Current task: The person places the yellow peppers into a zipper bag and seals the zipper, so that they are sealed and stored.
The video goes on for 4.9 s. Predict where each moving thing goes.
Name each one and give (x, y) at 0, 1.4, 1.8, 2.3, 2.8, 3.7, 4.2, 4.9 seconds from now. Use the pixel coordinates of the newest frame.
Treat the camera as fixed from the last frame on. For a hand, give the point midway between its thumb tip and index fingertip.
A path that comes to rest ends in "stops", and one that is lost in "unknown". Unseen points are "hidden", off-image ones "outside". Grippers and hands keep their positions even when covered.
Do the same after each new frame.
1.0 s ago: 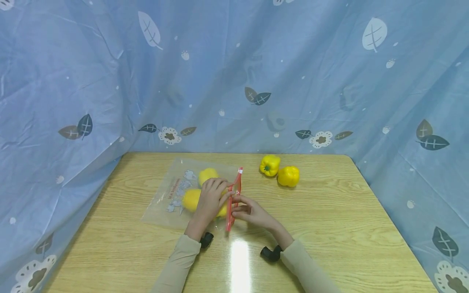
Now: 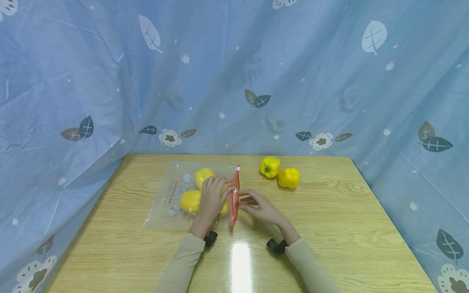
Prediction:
yellow bell pepper: (289, 178) (288, 177) (287, 177) (287, 176) (288, 180) (267, 188) (252, 190) (241, 192)
right hand: (240, 201) (289, 175) (287, 176) (286, 175) (289, 177) (271, 184) (256, 186) (243, 188)

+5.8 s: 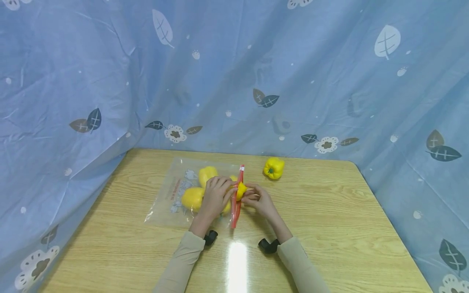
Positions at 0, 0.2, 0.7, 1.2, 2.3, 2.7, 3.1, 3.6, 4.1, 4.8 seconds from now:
yellow bell pepper: (236, 188) (234, 187) (231, 185) (229, 183) (223, 183) stops
right hand: (245, 193) (243, 192) (242, 189) (243, 188) (267, 172) (269, 169) (270, 168) (273, 167) (277, 169) (276, 175)

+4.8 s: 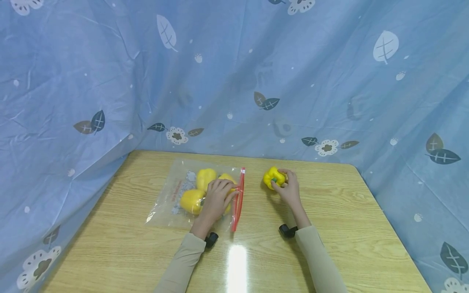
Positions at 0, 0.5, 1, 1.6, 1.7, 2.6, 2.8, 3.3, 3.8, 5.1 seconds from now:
yellow bell pepper: (275, 179) (267, 184) (253, 192) (246, 197) (245, 197) (239, 200) (238, 201) (237, 202) (233, 201) (226, 201)
right hand: (276, 177) (269, 184) (255, 194) (246, 200) (245, 201) (250, 199) (249, 200) (249, 203) (245, 204) (236, 206)

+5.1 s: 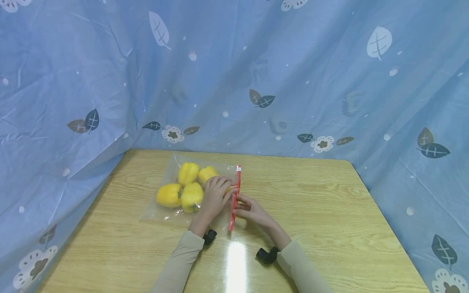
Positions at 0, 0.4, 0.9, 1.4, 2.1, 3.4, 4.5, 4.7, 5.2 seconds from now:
left hand: (238, 188) (238, 188) (238, 186) (240, 176) (242, 169) (235, 161) stops
right hand: (233, 203) (237, 199) (245, 187) (244, 175) (240, 168) (236, 173) (234, 192) (233, 196) (231, 207)

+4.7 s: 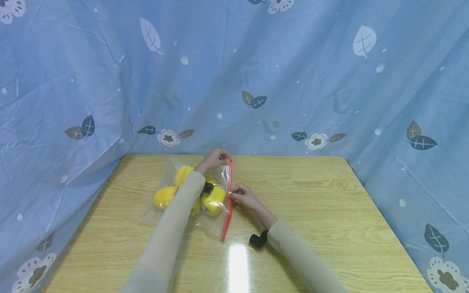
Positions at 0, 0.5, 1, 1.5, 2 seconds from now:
right hand: (230, 196) (228, 207) (226, 219) (226, 232) (227, 238)

